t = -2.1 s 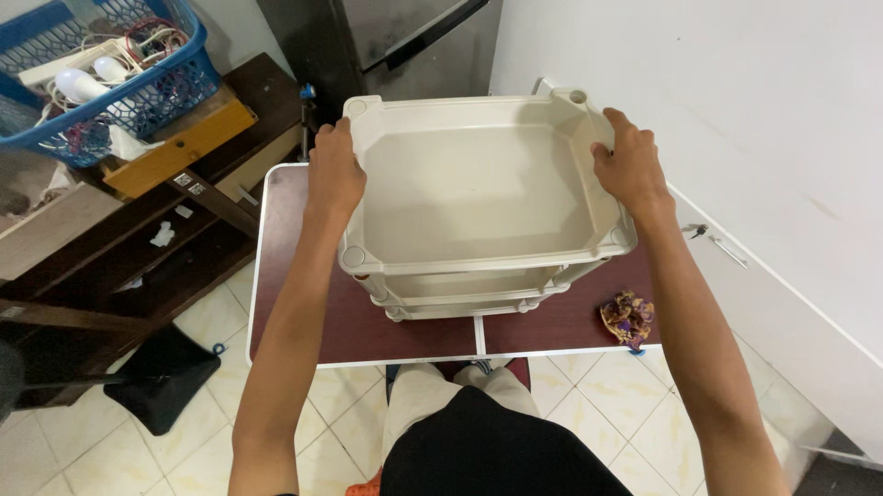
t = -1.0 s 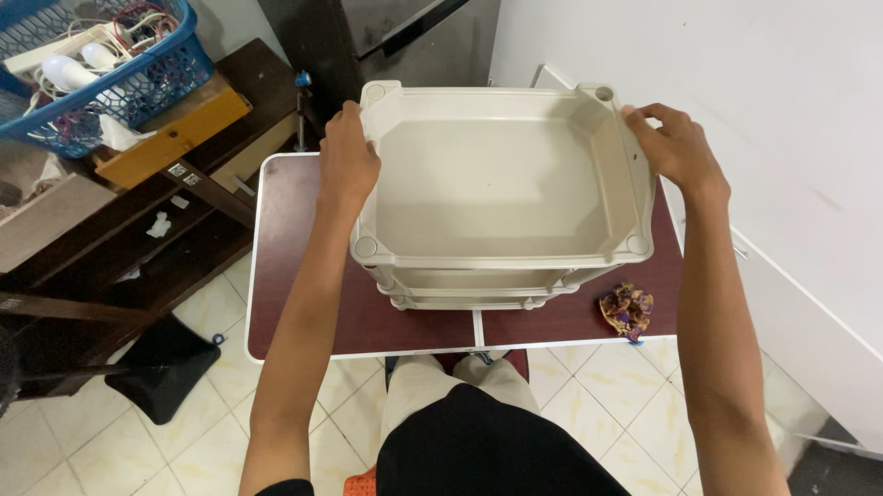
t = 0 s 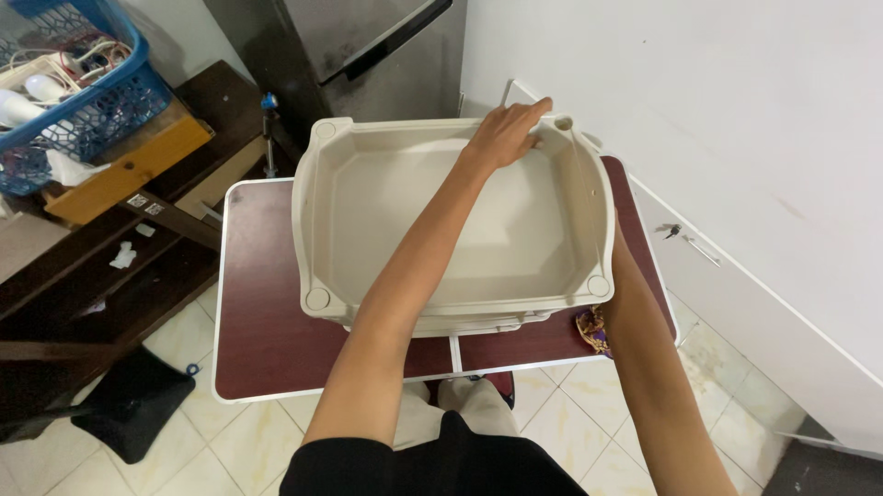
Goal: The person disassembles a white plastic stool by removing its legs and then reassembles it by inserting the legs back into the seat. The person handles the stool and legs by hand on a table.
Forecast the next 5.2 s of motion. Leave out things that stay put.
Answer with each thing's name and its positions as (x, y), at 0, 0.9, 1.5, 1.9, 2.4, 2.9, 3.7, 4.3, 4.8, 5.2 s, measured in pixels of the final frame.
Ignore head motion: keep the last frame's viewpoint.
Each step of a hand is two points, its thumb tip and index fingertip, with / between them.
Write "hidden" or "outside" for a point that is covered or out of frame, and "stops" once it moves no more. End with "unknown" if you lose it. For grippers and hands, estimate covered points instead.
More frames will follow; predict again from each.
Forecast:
left hand: (533, 141)/(546, 106) (441, 128)/(445, 95) (349, 171)/(320, 138) (348, 166)/(318, 129) (352, 167)/(320, 135) (440, 142)/(450, 104) (429, 128)/(455, 109) (421, 140)/(443, 108) (398, 161)/(415, 120) (398, 159)/(411, 130)
right hand: (560, 163)/(563, 148) (588, 100)/(597, 75) (535, 144)/(537, 124) (533, 143)/(539, 127) (554, 151)/(587, 94) (578, 203)/(624, 154) (586, 193)/(608, 146) (590, 192)/(609, 141) (581, 204)/(599, 154) (590, 199)/(606, 145)

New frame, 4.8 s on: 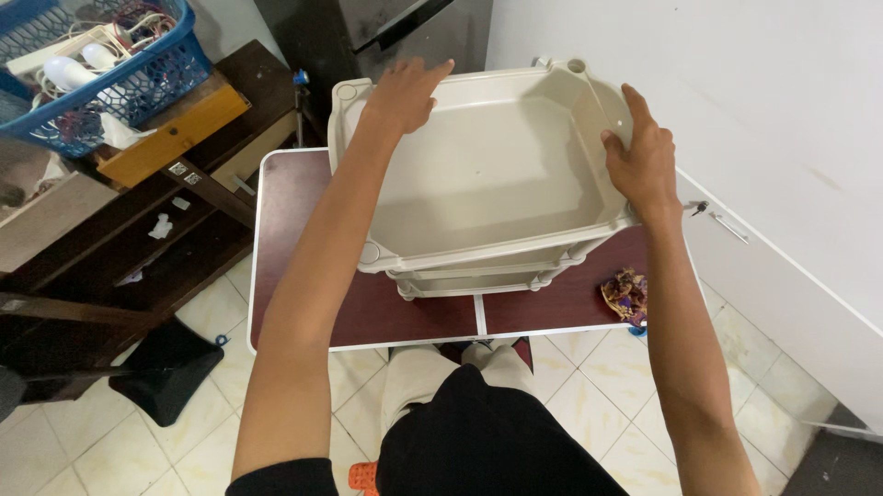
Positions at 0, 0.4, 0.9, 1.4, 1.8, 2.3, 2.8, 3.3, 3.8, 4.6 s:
white plastic tray: (483, 168) (485, 168) (476, 171) (375, 115) (305, 92) (226, 120) (218, 175) (282, 240) (302, 253) (302, 256)
left hand: (427, 102)/(446, 62) (428, 100)/(442, 71) (399, 111)/(392, 93) (266, 80)/(259, 67) (196, 88)/(176, 60) (116, 141)/(74, 95) (144, 207)/(113, 182) (225, 265)/(206, 244) (247, 277)/(228, 253) (251, 275)/(238, 255)
right hand: (607, 134)/(627, 82) (617, 126)/(636, 70) (585, 63)/outside outside (403, 58)/outside (335, 99)/(361, 20) (299, 185)/(310, 122) (337, 242)/(347, 203) (355, 258)/(362, 222) (350, 261)/(355, 228)

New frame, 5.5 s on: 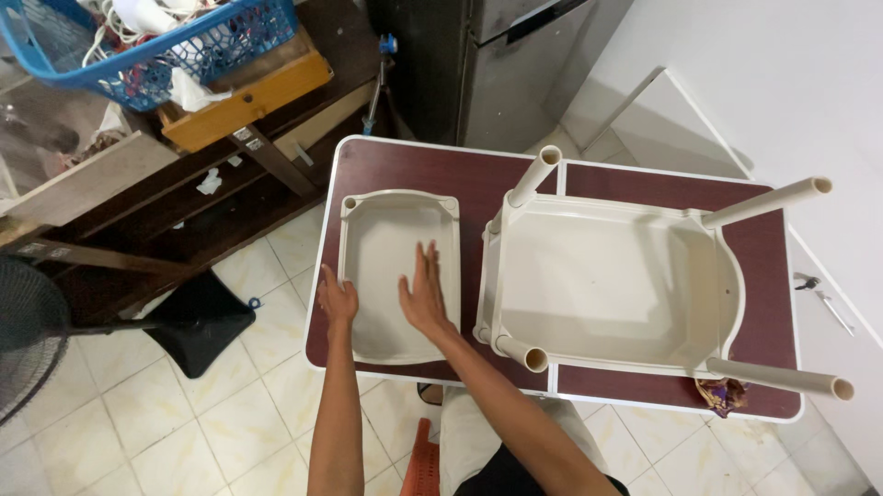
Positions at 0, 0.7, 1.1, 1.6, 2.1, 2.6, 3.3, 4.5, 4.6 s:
white plastic leg tube: (780, 378) (780, 378) (766, 360) (765, 362) (785, 345) (789, 339) (790, 344) (808, 340) (811, 336)
white plastic leg tube: (519, 351) (519, 351) (531, 305) (533, 298) (528, 311) (525, 331) stops
left hand: (348, 279)/(322, 261) (575, 274)/(579, 270) (583, 295)/(566, 291) (583, 298)/(569, 288) (588, 300)/(569, 273) (772, 354)/(785, 313) (740, 367)/(746, 344) (726, 363)/(738, 342) (738, 369)/(751, 344)
right hand: (400, 275)/(422, 238) outside (840, 301)/(809, 297) (814, 307)/(796, 301) (827, 330)/(808, 344) (823, 333)/(815, 361) (801, 337)/(812, 362) (822, 328)/(819, 353) (828, 324)/(822, 332)

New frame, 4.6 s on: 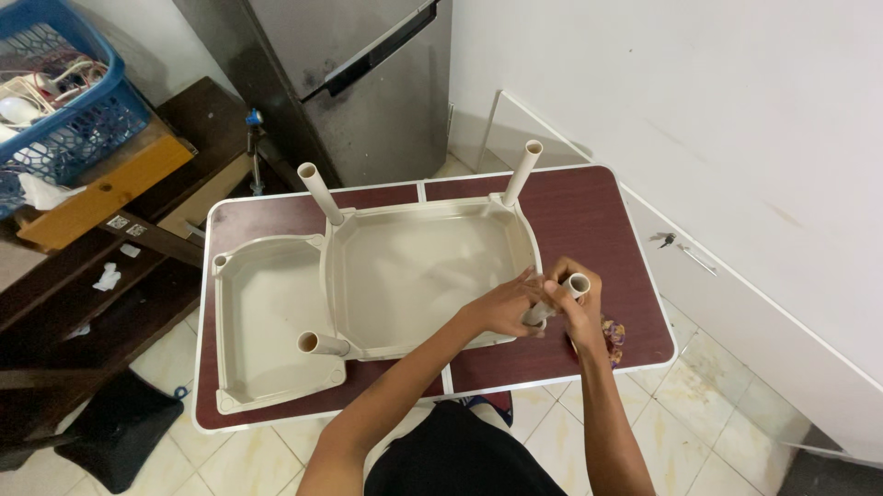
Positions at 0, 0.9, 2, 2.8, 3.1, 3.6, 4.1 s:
white plastic leg tube: (563, 295) (422, 220) (274, 320) (295, 330) (302, 326) stops
left hand: (543, 339)/(552, 314) (411, 265)/(411, 232) (278, 331)/(268, 322) (298, 336)/(287, 324) (259, 324)/(258, 314) (262, 303)/(280, 282) (301, 306)/(334, 294)
right hand: (549, 282)/(553, 290) (426, 207)/(432, 190) (261, 339)/(279, 312) (271, 344)/(297, 327) (160, 412)/(156, 368) (278, 307)/(278, 263) (338, 324)/(334, 281)

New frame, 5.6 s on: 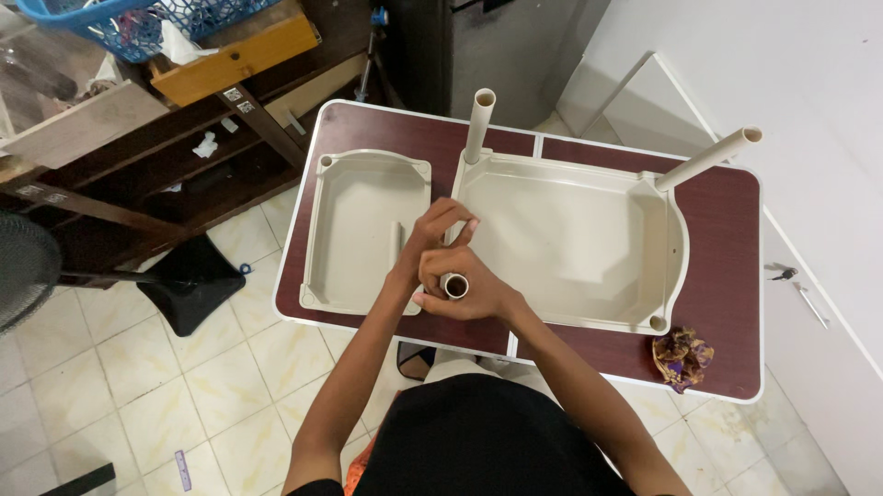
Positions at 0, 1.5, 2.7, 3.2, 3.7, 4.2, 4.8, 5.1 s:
white plastic leg tube: (454, 287) (452, 297) (469, 168) (358, 203) (359, 253) (369, 259) (382, 259) (383, 258)
left hand: (473, 230)/(470, 227) (489, 230)/(474, 238) (452, 200)/(465, 178) (355, 240)/(346, 210) (359, 272)/(344, 253) (361, 272)/(353, 257) (374, 272)/(368, 251) (375, 270)/(369, 250)
right hand: (419, 301)/(446, 300) (423, 308)/(453, 313) (455, 185)/(493, 139) (345, 224)/(354, 192) (352, 265)/(355, 249) (354, 274)/(360, 260) (362, 277)/(374, 273) (363, 276)/(373, 269)

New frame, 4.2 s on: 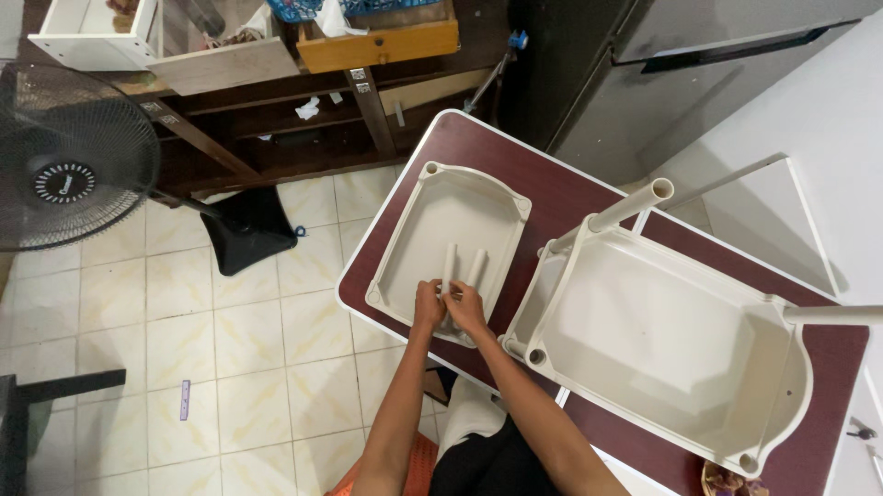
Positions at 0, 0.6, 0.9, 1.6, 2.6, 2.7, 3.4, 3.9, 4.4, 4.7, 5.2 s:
left hand: (447, 289)/(444, 271) (461, 293)/(460, 271) (463, 292)/(462, 271) (448, 222)/(445, 205) (718, 263)/(725, 258) (772, 276)/(782, 267) (804, 315)/(813, 293) (800, 312)/(808, 296) (790, 302)/(805, 296) stops
right hand: (442, 289)/(448, 276) (447, 294)/(456, 292) (448, 294)/(457, 288) (445, 264)/(468, 224) (808, 322)/(823, 306) outside (853, 322)/outside (843, 309)/(858, 310) (833, 307)/(852, 305) (830, 304)/(852, 305) (826, 307)/(841, 303)

